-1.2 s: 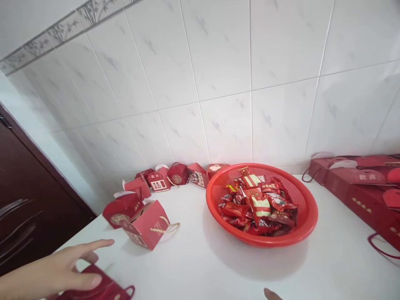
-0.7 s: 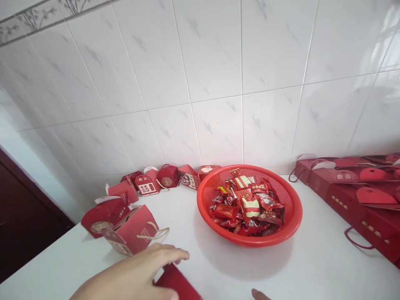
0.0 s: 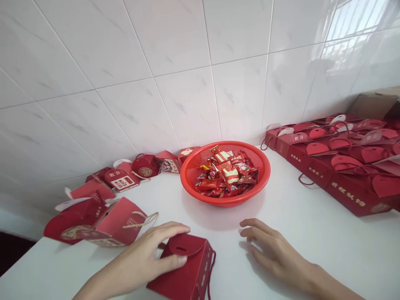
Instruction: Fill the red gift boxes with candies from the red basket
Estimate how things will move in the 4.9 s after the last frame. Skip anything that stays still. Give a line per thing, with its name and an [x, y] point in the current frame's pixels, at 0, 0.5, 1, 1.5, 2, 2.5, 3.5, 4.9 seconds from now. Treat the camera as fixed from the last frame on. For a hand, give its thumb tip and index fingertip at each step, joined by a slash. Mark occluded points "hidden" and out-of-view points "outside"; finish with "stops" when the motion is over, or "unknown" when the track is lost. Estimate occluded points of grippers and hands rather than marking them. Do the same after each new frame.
dark red gift box with cord handle: [184, 268] [207, 251] [199, 262] [205, 261] [212, 256] [213, 249] stops
left hand: [181, 255]/[188, 231] [193, 225]/[188, 228] [193, 227]/[200, 233] [198, 230]/[188, 246] [181, 240]/[199, 226] [185, 223]/[203, 221] [209, 184]/[216, 187] [223, 195]/[227, 188]
right hand: [252, 244]/[241, 241] [230, 257]/[215, 246] [198, 267]/[199, 258] [216, 250]/[225, 253] [242, 223]/[245, 229] [233, 196]/[214, 182] [225, 156]/[223, 159] [226, 152]/[225, 156]

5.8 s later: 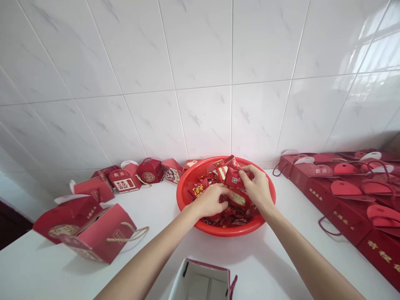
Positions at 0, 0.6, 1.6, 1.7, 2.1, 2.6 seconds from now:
red candy packet: [234, 178] [231, 178] [232, 181] [232, 182] [236, 187] [237, 190]
left hand: [224, 204]/[234, 202] [233, 221]/[241, 213] [233, 198]/[226, 205] [232, 198]/[225, 205] [229, 198]/[226, 206] [233, 198]/[229, 205]
right hand: [241, 170]/[239, 174] [242, 173]/[239, 175] [241, 175]/[238, 177] [240, 175]/[238, 177] [237, 175]/[239, 177] [249, 204]/[253, 203]

